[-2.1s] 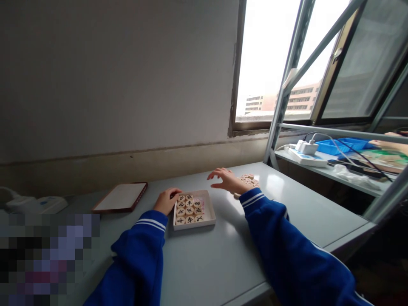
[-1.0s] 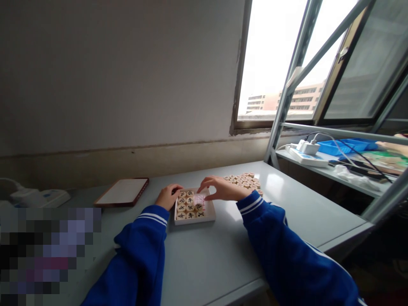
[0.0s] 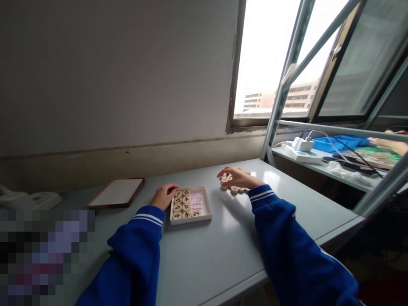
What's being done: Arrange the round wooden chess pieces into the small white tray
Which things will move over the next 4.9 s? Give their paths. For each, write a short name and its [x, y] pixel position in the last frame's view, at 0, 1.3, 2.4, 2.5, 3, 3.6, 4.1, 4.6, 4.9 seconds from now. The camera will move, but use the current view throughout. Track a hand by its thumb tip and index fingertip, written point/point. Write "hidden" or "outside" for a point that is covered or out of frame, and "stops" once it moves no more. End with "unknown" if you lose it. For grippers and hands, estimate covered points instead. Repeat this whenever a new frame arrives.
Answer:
round wooden chess piece: [196, 213] [228, 193] stops
round wooden chess piece: [186, 193] [186, 193] [186, 193] [186, 193] [201, 183] hidden hidden hidden hidden
round wooden chess piece: [186, 207] [186, 207] [186, 207] [186, 207] [186, 207] [186, 207] [186, 207] [187, 205] [193, 193]
right hand: [223, 186]/[219, 179] [229, 193]/[226, 189] [205, 184]/[202, 179] [201, 190]/[197, 182] [198, 185]/[198, 181] [192, 200]/[184, 197] [205, 182]/[204, 179] [187, 209]/[180, 204] [194, 196]/[191, 192]

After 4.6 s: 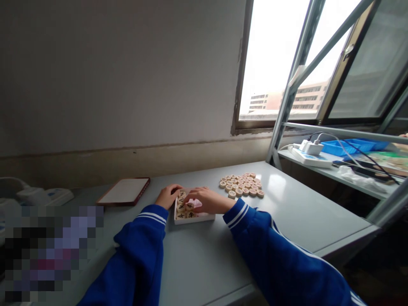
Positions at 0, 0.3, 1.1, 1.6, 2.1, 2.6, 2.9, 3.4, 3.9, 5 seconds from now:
round wooden chess piece: [190, 206] [197, 193] hidden hidden hidden hidden hidden hidden hidden hidden
round wooden chess piece: [190, 214] [190, 214] [188, 215] [220, 195] [223, 197] hidden hidden hidden hidden hidden
round wooden chess piece: [181, 201] [181, 201] [181, 201] [181, 201] [181, 201] [181, 201] [181, 201] [181, 201] [181, 201] [226, 186]
right hand: [190, 210]/[184, 204] [198, 197]/[194, 193] [193, 218]/[185, 215] [220, 199]/[219, 193] [222, 199]/[220, 197] [185, 199]/[181, 191] [187, 195]/[186, 188] [211, 183]/[212, 174] [218, 184]/[215, 178] [223, 188]/[220, 182]

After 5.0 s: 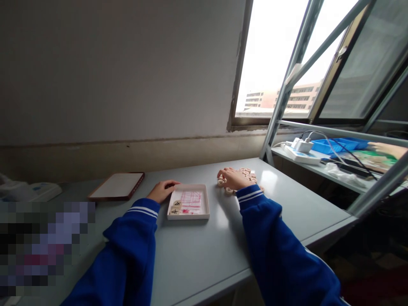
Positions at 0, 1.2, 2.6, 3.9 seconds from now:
round wooden chess piece: [177, 204] [181, 204] [221, 184] hidden
right hand: [218, 183]/[215, 177] [180, 210]/[178, 202] [220, 183]/[220, 179] [177, 218]/[173, 211]

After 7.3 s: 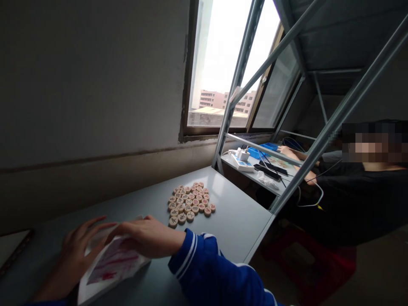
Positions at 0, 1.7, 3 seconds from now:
small white tray: [113, 265] [92, 274] [132, 250]
left hand: [103, 236]/[113, 226] [82, 244]/[69, 245] [111, 243]/[111, 232]
right hand: [121, 253]/[108, 244] [171, 223]/[169, 217] [176, 215]/[173, 212]

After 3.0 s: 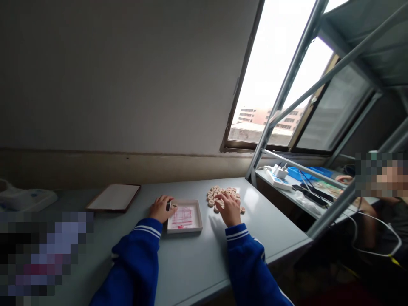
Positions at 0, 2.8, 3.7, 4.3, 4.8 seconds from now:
round wooden chess piece: hidden hidden [198, 201] [188, 207] [188, 207]
left hand: [175, 207]/[174, 201] [185, 207]/[182, 202] [177, 215]/[182, 201] [178, 215]/[182, 201] [177, 211]/[180, 203]
right hand: [216, 202]/[214, 200] [207, 198]/[204, 196] [198, 206]/[197, 200] [205, 196]/[204, 195] [210, 201]/[210, 198]

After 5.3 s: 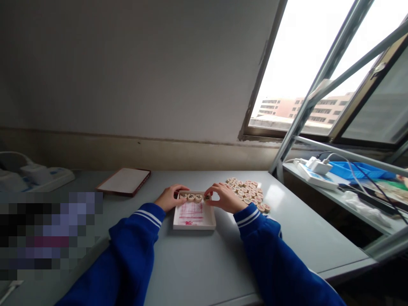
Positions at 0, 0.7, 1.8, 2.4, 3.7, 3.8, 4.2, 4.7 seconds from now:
round wooden chess piece: hidden [232, 187] [195, 202] [183, 207] hidden hidden hidden hidden
round wooden chess piece: hidden hidden hidden [229, 191] [190, 205] stops
round wooden chess piece: hidden hidden hidden hidden [226, 188] [228, 189] [200, 202] [199, 204]
left hand: [187, 200]/[190, 192] [186, 193]/[186, 189] [183, 191]/[182, 193] [187, 203]/[184, 193] [191, 200]/[184, 191] stops
right hand: [206, 203]/[205, 197] [226, 190]/[226, 187] [193, 206]/[193, 201] [230, 191]/[229, 188] [226, 190]/[223, 187] [228, 190]/[226, 188] [201, 203]/[199, 197] [207, 196]/[210, 196]

